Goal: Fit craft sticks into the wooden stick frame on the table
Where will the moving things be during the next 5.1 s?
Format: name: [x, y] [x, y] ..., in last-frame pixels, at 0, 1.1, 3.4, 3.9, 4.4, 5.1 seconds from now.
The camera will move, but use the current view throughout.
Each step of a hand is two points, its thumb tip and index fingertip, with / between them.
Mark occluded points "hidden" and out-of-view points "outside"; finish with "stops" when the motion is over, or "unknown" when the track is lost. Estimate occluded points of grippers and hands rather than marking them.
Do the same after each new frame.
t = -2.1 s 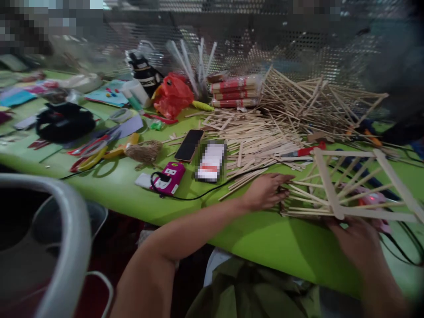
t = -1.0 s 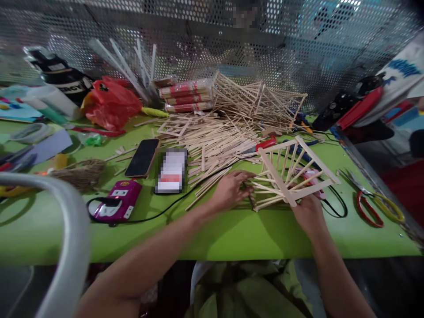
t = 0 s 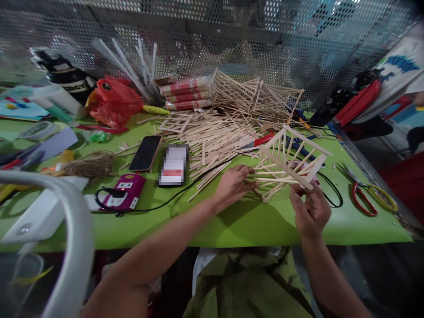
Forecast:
right hand: [289, 193]/[290, 189] [294, 186]/[295, 189] unknown

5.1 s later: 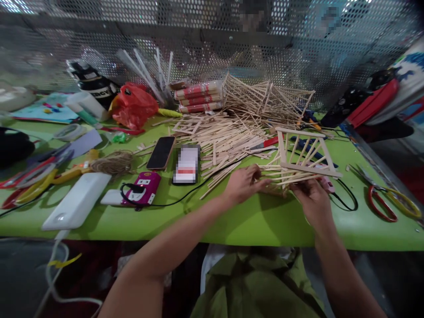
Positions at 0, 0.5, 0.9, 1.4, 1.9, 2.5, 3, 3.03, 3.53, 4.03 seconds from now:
left hand: [267, 178]/[258, 178] [255, 175]/[262, 163] [255, 174]/[263, 163] [255, 174]/[263, 163] [255, 174]/[263, 162] [254, 174]/[262, 162] [254, 175]/[260, 164] [254, 175]/[260, 165] [254, 174]/[260, 166] [255, 174]/[259, 168]

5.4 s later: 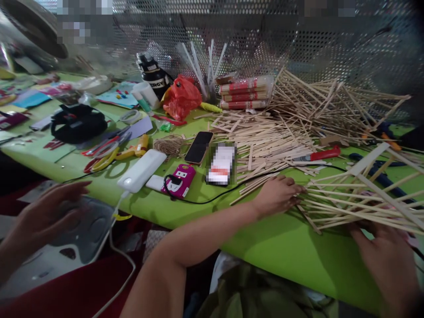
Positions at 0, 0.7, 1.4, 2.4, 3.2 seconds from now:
twisted wooden stick frame: [364, 193] [368, 191] [355, 190] [344, 195] [377, 203]
left hand: [301, 200]/[305, 191] [297, 204]/[301, 194] [295, 206]/[299, 198] [309, 222]/[309, 183] [308, 216]/[309, 179]
right hand: [349, 220]/[351, 215] [345, 221]/[346, 217] [337, 222]/[337, 211] [334, 225]/[329, 219] [360, 232]/[354, 232]

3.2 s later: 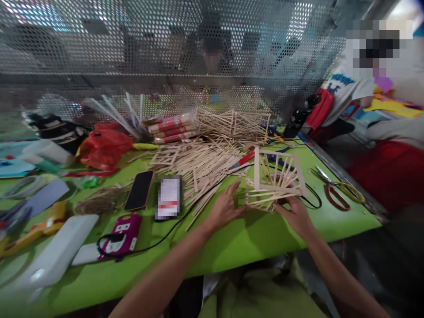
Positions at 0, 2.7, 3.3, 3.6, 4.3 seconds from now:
left hand: [247, 207]/[240, 180] [247, 207]/[250, 201] [248, 207]/[249, 202] [248, 207]/[248, 202] [241, 195]/[241, 186]
right hand: [273, 202]/[273, 203] [276, 164]/[274, 159] [221, 169]/[218, 171] [222, 170]/[220, 171] [222, 164]/[222, 161]

